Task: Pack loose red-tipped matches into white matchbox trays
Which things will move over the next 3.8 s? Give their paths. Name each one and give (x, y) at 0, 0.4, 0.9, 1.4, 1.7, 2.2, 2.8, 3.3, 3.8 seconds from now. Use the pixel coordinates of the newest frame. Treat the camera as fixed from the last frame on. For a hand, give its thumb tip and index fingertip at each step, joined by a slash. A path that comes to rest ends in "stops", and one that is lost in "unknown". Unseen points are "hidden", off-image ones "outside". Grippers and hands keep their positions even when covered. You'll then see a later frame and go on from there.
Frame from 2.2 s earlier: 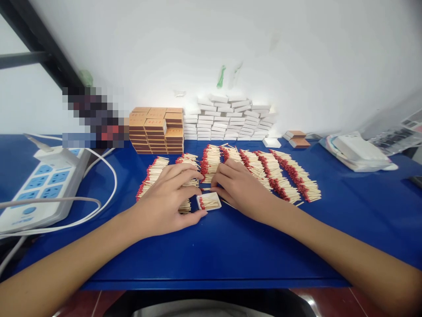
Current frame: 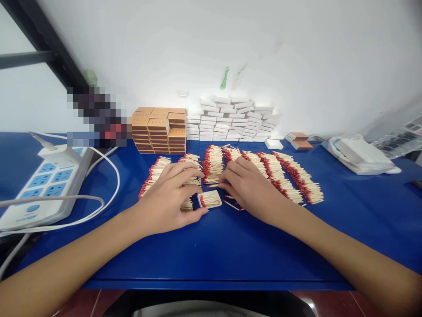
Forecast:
small bunch of red-tipped matches: (215, 186) (210, 196) (211, 198) stops
right hand: (221, 181)/(223, 187) (216, 193)/(217, 197) (217, 193)/(220, 199) (219, 185)/(218, 187) (219, 184)/(214, 184) (218, 184)/(221, 187) (221, 185)/(225, 188) (224, 182)/(227, 185) (222, 186)/(227, 189)

